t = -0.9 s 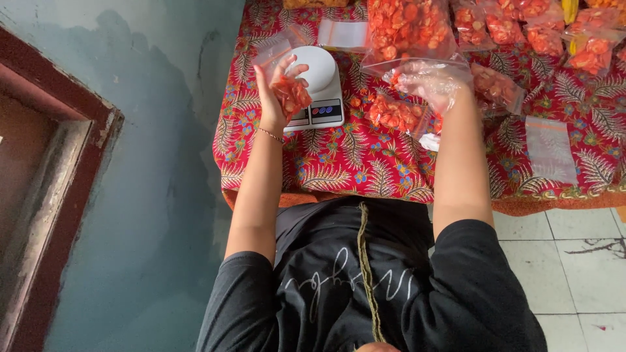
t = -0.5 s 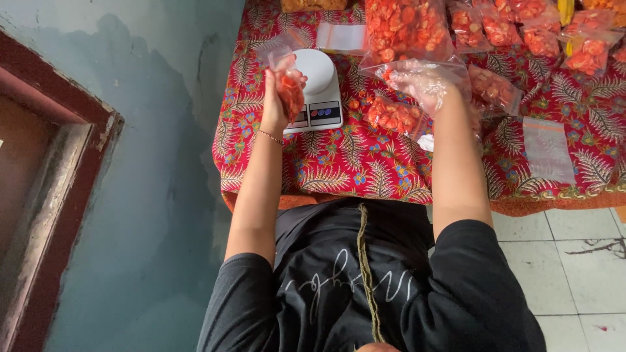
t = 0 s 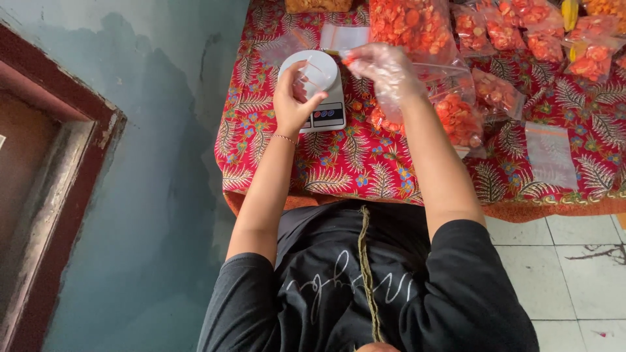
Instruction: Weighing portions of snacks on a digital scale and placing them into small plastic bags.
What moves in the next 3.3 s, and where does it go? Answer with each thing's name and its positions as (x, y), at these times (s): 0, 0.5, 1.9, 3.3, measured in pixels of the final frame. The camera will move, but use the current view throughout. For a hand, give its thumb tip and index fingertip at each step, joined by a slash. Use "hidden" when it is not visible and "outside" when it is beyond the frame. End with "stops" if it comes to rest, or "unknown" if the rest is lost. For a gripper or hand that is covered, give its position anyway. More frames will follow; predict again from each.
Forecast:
left hand: (328, 92)/(307, 67) (325, 88)/(303, 64) (321, 82)/(308, 69) (333, 93)/(317, 75)
right hand: (352, 67)/(349, 57) (313, 72)/(304, 63) (419, 77)/(411, 57) (365, 69)/(360, 67)

